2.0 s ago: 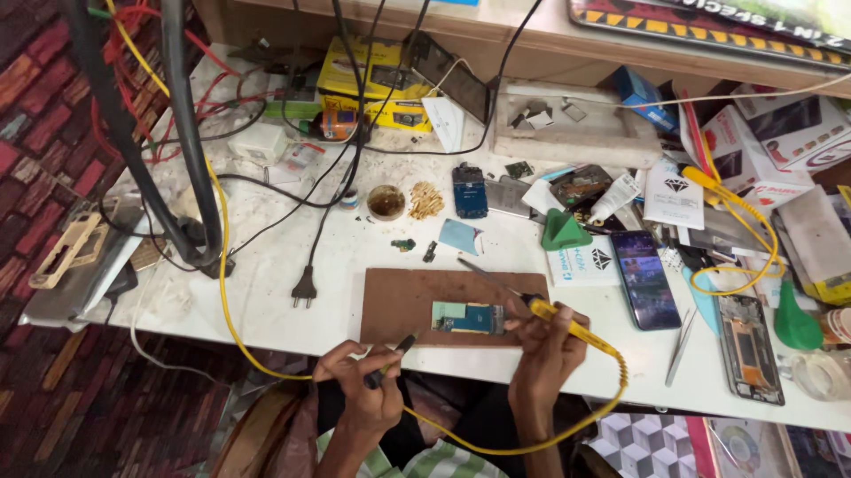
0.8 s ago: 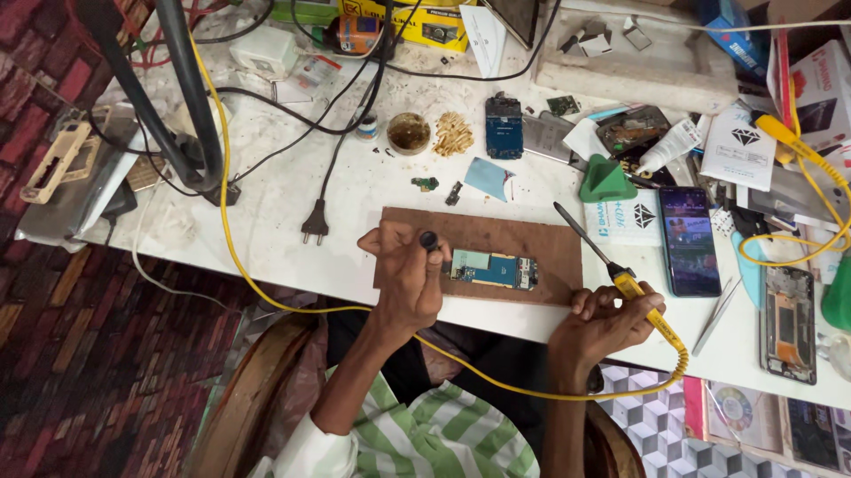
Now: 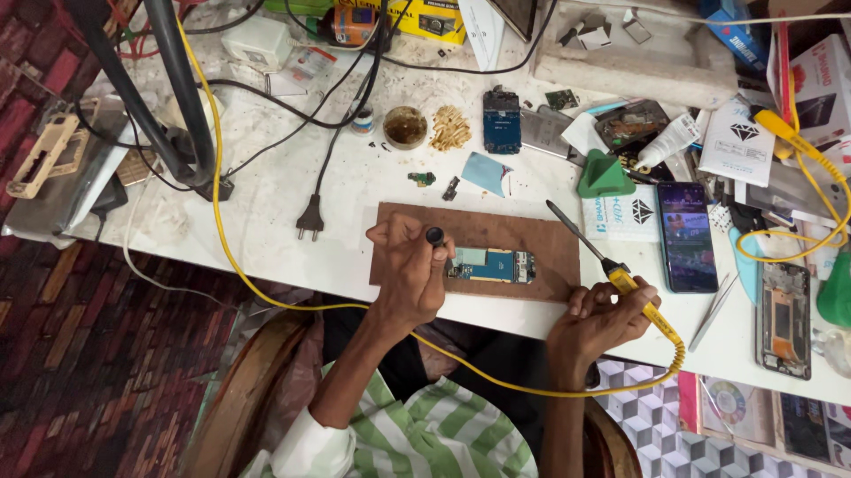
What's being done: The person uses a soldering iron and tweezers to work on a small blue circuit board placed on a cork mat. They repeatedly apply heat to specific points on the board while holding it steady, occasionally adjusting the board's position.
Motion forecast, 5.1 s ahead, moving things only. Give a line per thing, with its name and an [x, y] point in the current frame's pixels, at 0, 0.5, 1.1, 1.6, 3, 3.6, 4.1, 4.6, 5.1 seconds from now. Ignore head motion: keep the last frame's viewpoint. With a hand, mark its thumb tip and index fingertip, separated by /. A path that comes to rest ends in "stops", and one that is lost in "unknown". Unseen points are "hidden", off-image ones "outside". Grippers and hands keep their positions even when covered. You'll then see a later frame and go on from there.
yellow soldering iron: [622, 281] [642, 318] [640, 315] [638, 324] [647, 324] [642, 315] [642, 314] [632, 307] [620, 301]
black-handled precision tool: [437, 242] [434, 256] [464, 255] [435, 268] [419, 230] [440, 240] [444, 237] stops
left hand: [445, 246]/[443, 254] [436, 256]/[438, 269] [460, 256]/[465, 262] [443, 266]/[443, 276] [423, 229]/[429, 240] [449, 239]/[448, 254] [452, 239]/[447, 246] stops
right hand: [659, 296]/[630, 285] [686, 328]/[652, 325] [679, 325]/[650, 318] [681, 328]/[652, 325] [689, 337]/[650, 327] [686, 327]/[649, 319] [683, 321]/[648, 319] [677, 311]/[646, 310] [666, 298]/[633, 303]

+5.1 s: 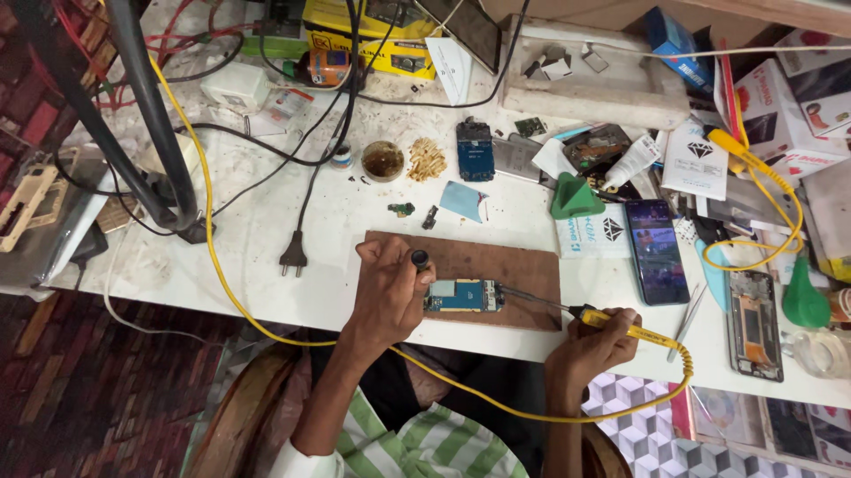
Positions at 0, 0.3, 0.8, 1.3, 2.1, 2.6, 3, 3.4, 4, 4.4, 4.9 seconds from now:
yellow soldering iron: [596, 319] [597, 319] [596, 310] [576, 295] [574, 299] [558, 293] [575, 267] [524, 195] [498, 189] stops
black-handled precision tool: [422, 264] [424, 267] [418, 261] [399, 282] [387, 262] [368, 259] [358, 263] stops
small blue circuit board: [461, 296] [461, 296] [461, 296] [450, 302] [429, 281] stops
left hand: [431, 268]/[427, 277] [431, 274]/[429, 279] [427, 271]/[425, 275] [402, 276]/[405, 284] [395, 262]/[393, 256] [374, 256]/[377, 255] [356, 257]/[362, 265] stops
right hand: [637, 313]/[608, 320] [638, 316]/[609, 321] [632, 305]/[604, 312] [602, 286]/[575, 298] [604, 287]/[583, 299] [582, 283]/[562, 292] [603, 262]/[585, 269] [537, 191]/[534, 196] [505, 187]/[509, 198] [505, 193]/[507, 205] [503, 191]/[502, 197]

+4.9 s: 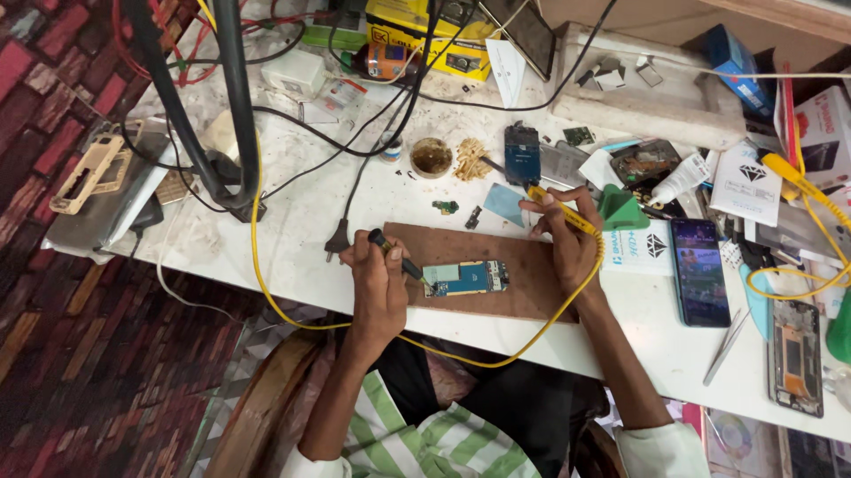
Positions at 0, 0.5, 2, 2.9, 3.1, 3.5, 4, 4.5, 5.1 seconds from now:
yellow soldering iron: [541, 197] [570, 207] [606, 315] [601, 307] [601, 309] [593, 309] [594, 310] [588, 308] [611, 321]
black-handled precision tool: [395, 254] [397, 250] [415, 248] [414, 251] stops
left hand: [396, 252]/[399, 256] [401, 252]/[404, 255] [427, 247]/[425, 247] [427, 251]/[424, 245] [427, 256]/[423, 253] [426, 257]/[424, 253] [425, 256]/[423, 251] [425, 255]/[422, 257] [421, 253]/[417, 255]
right hand: [550, 197]/[547, 202] [593, 205]/[586, 209] [645, 305]/[611, 316] [636, 298]/[604, 304] [635, 302]/[604, 307] [616, 310]/[598, 308] [624, 309]/[599, 315] [617, 306]/[595, 304] [642, 314]/[619, 328]

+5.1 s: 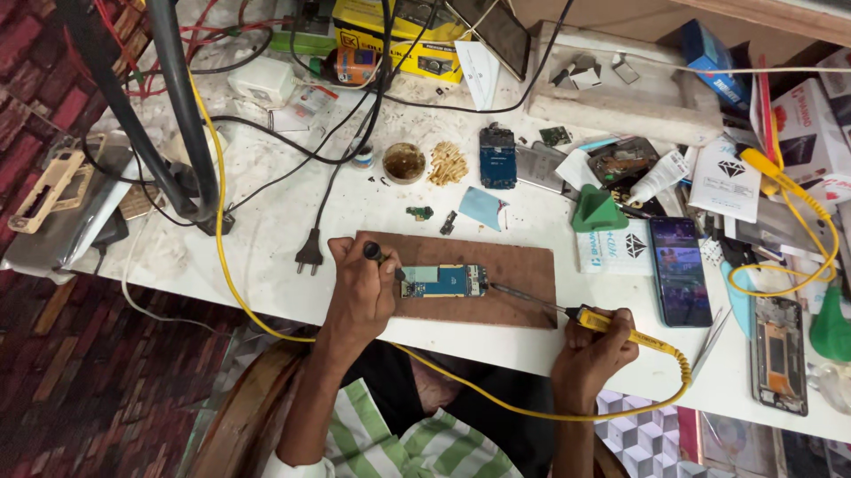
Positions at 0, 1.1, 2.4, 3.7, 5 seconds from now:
yellow soldering iron: [593, 320] [591, 311] [535, 292] [585, 299] [611, 307]
black-handled precision tool: [383, 260] [382, 265] [383, 265] [374, 253] [434, 229]
small blue circuit board: [443, 280] [443, 280] [443, 280] [430, 243] [453, 257]
left hand: [394, 258]/[390, 260] [396, 265]/[388, 247] [393, 263]/[387, 256] [394, 258]/[387, 241] [444, 245]/[437, 239]
right hand: [624, 312]/[601, 327] [623, 303]/[602, 317] [535, 283]/[546, 287] [603, 316]/[610, 315] [639, 331]/[619, 307]

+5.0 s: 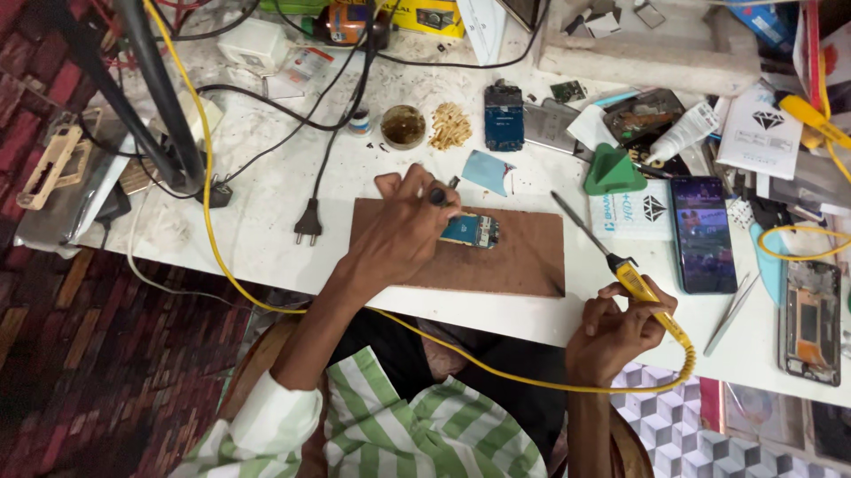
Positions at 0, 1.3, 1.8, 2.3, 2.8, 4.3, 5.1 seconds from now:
yellow soldering iron: [633, 281] [623, 279] [627, 276] [530, 158] [513, 154] [526, 164] [535, 162]
black-handled precision tool: [443, 200] [419, 204] [394, 235] [383, 237] [382, 238] [389, 218] [389, 225]
small blue circuit board: [464, 230] [452, 249] stops
left hand: [453, 218]/[446, 211] [422, 222]/[424, 218] [404, 244]/[400, 245] [396, 240]/[401, 238] [390, 242]/[392, 237] [390, 221]/[403, 227] [393, 224]/[402, 235]
right hand: [663, 306]/[642, 281] [653, 299]/[630, 277] [665, 289]/[630, 271] [540, 165]/[533, 151] [518, 167]/[520, 135] [545, 164]/[530, 152] [558, 157]/[538, 156]

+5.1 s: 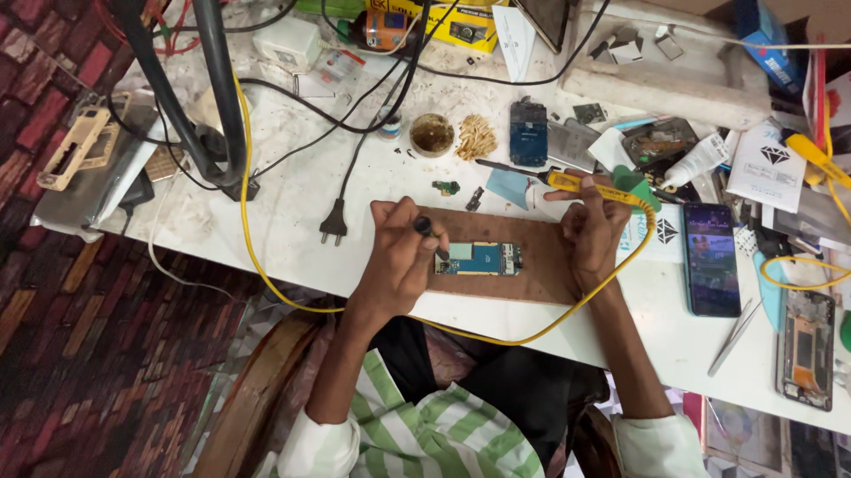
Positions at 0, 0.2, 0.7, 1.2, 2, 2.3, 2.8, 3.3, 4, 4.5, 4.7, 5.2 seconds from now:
yellow soldering iron: [564, 182] [563, 181] [562, 178] [555, 180] [654, 311] [638, 306] [627, 309] [625, 301] [587, 295] [585, 301] [583, 292] [577, 283]
black-handled precision tool: [429, 235] [437, 232] [441, 237] [437, 243] [430, 240] [430, 234] [429, 231] [428, 231] [421, 229] [414, 227] [415, 226] [421, 226]
left hand: [437, 234]/[439, 245] [445, 234]/[443, 245] [450, 239]/[439, 253] [447, 245]/[437, 257] [442, 242]/[439, 251] [442, 235]/[441, 246] [439, 231]/[438, 243] [436, 231]/[438, 245] [424, 227]/[428, 240] [420, 224]/[422, 239] [421, 224]/[423, 238] [429, 224]/[431, 237]
right hand: [588, 179]/[567, 177] [592, 178]/[568, 181] [587, 178]/[564, 173] [575, 177]/[551, 179] [704, 314]/[665, 312] [682, 313]/[653, 309] [666, 315]/[641, 315] [671, 297]/[634, 300] [595, 294]/[588, 284] [597, 296]/[594, 301] [597, 278]/[592, 290] [579, 269]/[582, 283]

